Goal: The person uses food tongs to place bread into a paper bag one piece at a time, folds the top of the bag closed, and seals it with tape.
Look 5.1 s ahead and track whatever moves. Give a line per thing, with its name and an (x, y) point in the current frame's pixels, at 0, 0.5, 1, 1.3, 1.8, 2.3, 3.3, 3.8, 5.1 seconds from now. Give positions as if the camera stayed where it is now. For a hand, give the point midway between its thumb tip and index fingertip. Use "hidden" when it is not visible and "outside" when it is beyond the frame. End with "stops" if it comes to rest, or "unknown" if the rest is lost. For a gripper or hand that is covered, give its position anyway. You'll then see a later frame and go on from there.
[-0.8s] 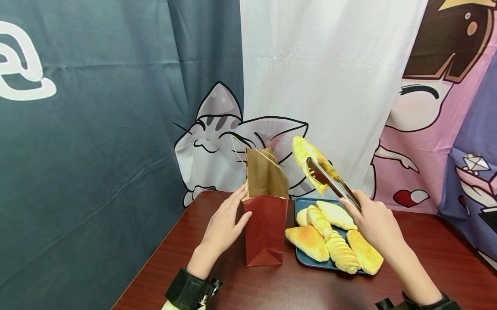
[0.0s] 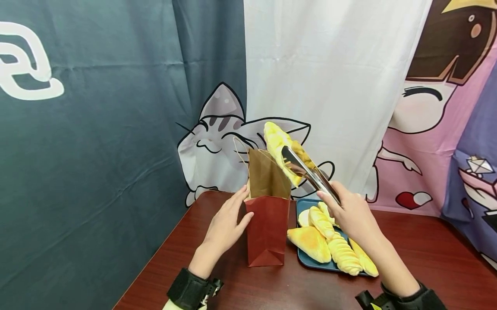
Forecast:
metal food tongs: (311, 172) (292, 181) (287, 185) (292, 181) (297, 183) (299, 185) (297, 191) (297, 190) (354, 231)
long pale yellow bread: (280, 150) (256, 160) (254, 169) (261, 166) (270, 168) (273, 170) (268, 176) (275, 194) hidden
right hand: (314, 195) (294, 202) (292, 207) (294, 205) (297, 203) (301, 205) (300, 209) (302, 212) (354, 245)

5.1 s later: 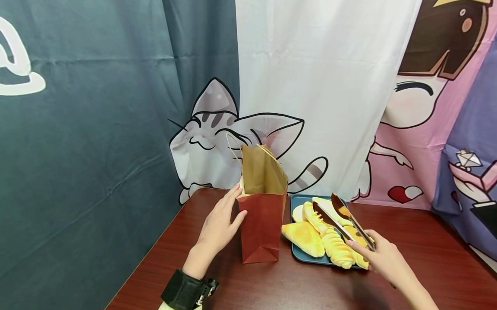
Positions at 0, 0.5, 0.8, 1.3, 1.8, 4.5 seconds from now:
metal food tongs: (346, 226) (346, 231) (344, 234) (343, 236) (341, 238) (341, 230)
small ridged bread roll: (314, 216) (314, 216) (314, 216) (314, 216) (314, 216) (316, 205)
right hand: (346, 239) (347, 243) (347, 247) (346, 247) (342, 248) (339, 244)

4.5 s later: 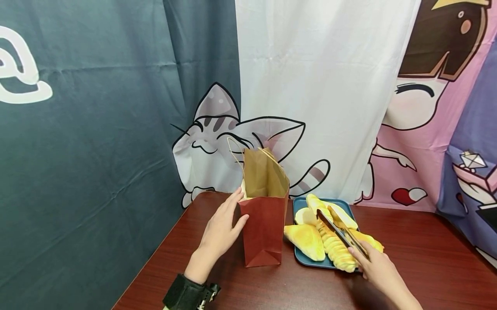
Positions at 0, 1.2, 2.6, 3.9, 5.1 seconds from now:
metal food tongs: (344, 233) (332, 211) (307, 198) (299, 200) (299, 201)
small ridged bread roll: (318, 208) (306, 179) (280, 162) (270, 168) (272, 170)
right hand: (342, 248) (333, 229) (309, 219) (299, 220) (300, 220)

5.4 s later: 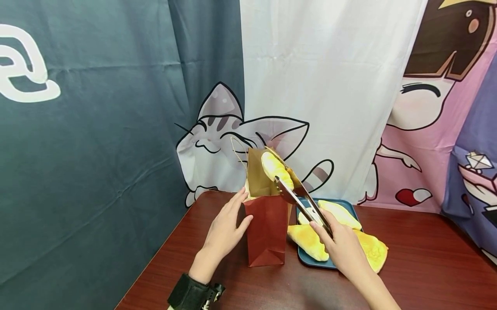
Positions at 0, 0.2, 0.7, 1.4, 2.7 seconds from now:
metal food tongs: (303, 201) (303, 201) (303, 201) (319, 202) (382, 234)
right hand: (304, 218) (304, 218) (305, 219) (317, 219) (380, 253)

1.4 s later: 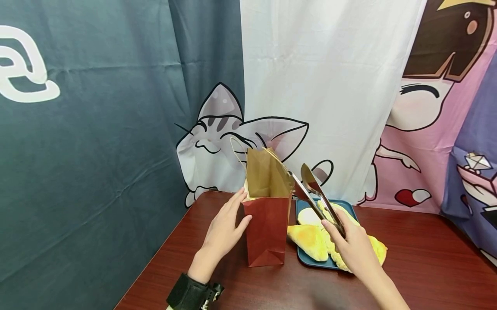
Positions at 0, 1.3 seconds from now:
metal food tongs: (318, 201) (381, 234)
right hand: (316, 219) (379, 253)

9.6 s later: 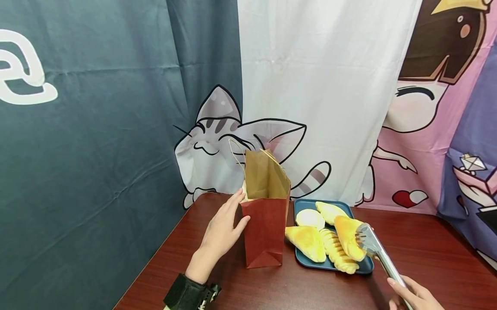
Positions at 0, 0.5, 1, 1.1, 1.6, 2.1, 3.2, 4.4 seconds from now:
metal food tongs: hidden (381, 254) (374, 246) (372, 244) (363, 236) (356, 226) (334, 200) (305, 192)
golden triangular bread: hidden (344, 230) (338, 221) (335, 220) (325, 210) (319, 202) (295, 175) (270, 171)

